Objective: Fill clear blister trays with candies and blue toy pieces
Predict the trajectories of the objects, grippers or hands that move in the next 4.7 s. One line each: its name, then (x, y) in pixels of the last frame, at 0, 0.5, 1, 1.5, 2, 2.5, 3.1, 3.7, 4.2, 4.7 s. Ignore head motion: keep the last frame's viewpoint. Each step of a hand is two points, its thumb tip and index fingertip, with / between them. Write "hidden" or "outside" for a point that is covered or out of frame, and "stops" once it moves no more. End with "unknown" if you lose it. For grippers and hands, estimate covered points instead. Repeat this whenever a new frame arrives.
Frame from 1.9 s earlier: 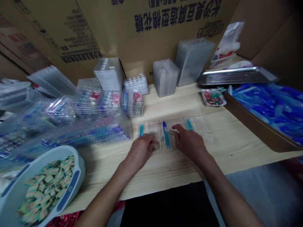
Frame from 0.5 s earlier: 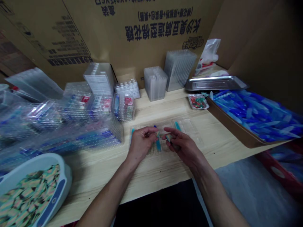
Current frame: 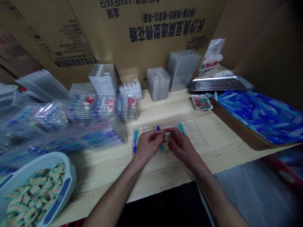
striped green candy: (166, 137) (165, 140) (165, 138) (164, 139) (162, 135) (166, 138) (175, 136) (179, 143) (176, 145) (176, 145)
left hand: (165, 137)/(166, 134) (166, 141)/(163, 139) (165, 138)/(162, 134) (166, 134)/(164, 132) (162, 138)/(160, 130) (165, 139)/(163, 134) (176, 137)/(176, 133) (174, 141)/(179, 142) (172, 143)/(178, 144) (166, 140)/(172, 139)
right hand: (169, 140)/(164, 132) (165, 136)/(168, 140) (170, 136)/(172, 138) (166, 140)/(165, 143) (176, 135)/(177, 138) (169, 137)/(170, 142) (204, 133)/(197, 130) (192, 141)/(185, 138) (188, 156)/(178, 149) (186, 155)/(176, 149)

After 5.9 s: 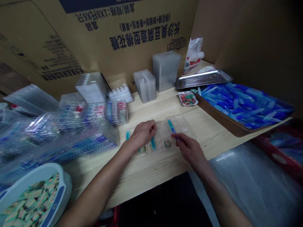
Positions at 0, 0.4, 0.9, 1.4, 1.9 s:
striped green candy: hidden (166, 140) (157, 139) (164, 125) (193, 128)
left hand: (155, 131)/(157, 131) (165, 136)/(166, 135) (164, 138)/(167, 134) (163, 128)/(158, 122) (181, 130)/(182, 127)
right hand: (176, 141)/(170, 137) (176, 124)/(165, 121) (177, 121)/(164, 119) (163, 136)/(160, 125) (203, 128)/(202, 120)

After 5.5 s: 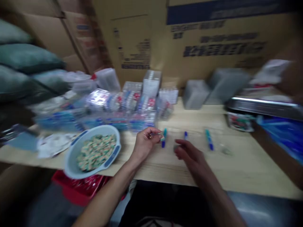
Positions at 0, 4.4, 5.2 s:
left hand: (162, 136)/(159, 133) (63, 195)/(62, 198) (166, 152)/(163, 150)

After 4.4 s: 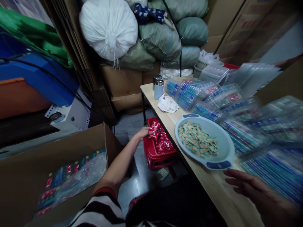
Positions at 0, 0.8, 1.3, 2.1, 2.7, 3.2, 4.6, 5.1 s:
left hand: (157, 133)/(154, 133) outside outside outside outside outside outside outside
right hand: (241, 180)/(229, 174) outside outside outside unknown

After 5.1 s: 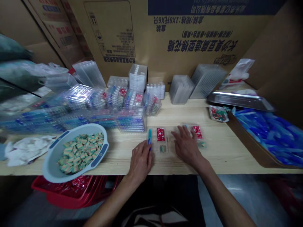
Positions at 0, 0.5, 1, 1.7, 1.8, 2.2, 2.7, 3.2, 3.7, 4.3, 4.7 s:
clear blister tray with blue toy piece: (195, 136) (195, 136) (195, 136) (195, 136) (195, 136) (191, 134) (193, 131) (159, 136) (159, 135) (161, 132) (162, 130)
red candy packet: (197, 132) (197, 132) (197, 132) (197, 132) (197, 132) (194, 130) (178, 130) (162, 129) (161, 131) (165, 129) (165, 126)
left hand: (149, 153)/(152, 146) (164, 162)/(163, 158) (160, 161)/(162, 158) unknown
right hand: (177, 141)/(173, 132) (170, 143)/(171, 147) (153, 147)/(154, 146) (121, 139)/(116, 122) (125, 132)/(124, 110) (181, 138)/(189, 125) (186, 137)/(192, 124) (153, 146)/(158, 128) (165, 139)/(165, 129) (172, 135)/(174, 124) (195, 139)/(193, 131)

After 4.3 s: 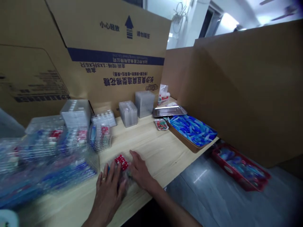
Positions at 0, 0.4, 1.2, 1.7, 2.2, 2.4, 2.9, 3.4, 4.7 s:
clear blister tray with blue toy piece: (118, 168) (120, 163) (120, 166) (122, 168) (125, 165) (120, 165) (124, 160) (126, 144) (118, 135)
red candy packet: (122, 162) (122, 157) (120, 159) (122, 161) (126, 159) (122, 158) (127, 154) (128, 140) (121, 132)
short stack of empty clear trays: (128, 113) (128, 113) (128, 113) (128, 113) (128, 113) (128, 113) (128, 113) (128, 113) (143, 122)
left hand: (123, 181)/(122, 165) (128, 179)/(134, 166) (102, 226)/(107, 213) (115, 186)/(110, 180) (120, 181)/(115, 173) (117, 179)/(112, 171) (119, 167)/(116, 163) (124, 159)/(123, 151) (123, 144)/(123, 136)
right hand: (130, 166)/(130, 152) (151, 159)/(149, 150) (126, 151)/(126, 145) (130, 158)/(133, 155) (131, 159)/(132, 158) (126, 160)/(127, 158) (129, 155)/(130, 153) (131, 146)/(132, 138) (144, 125)/(139, 114)

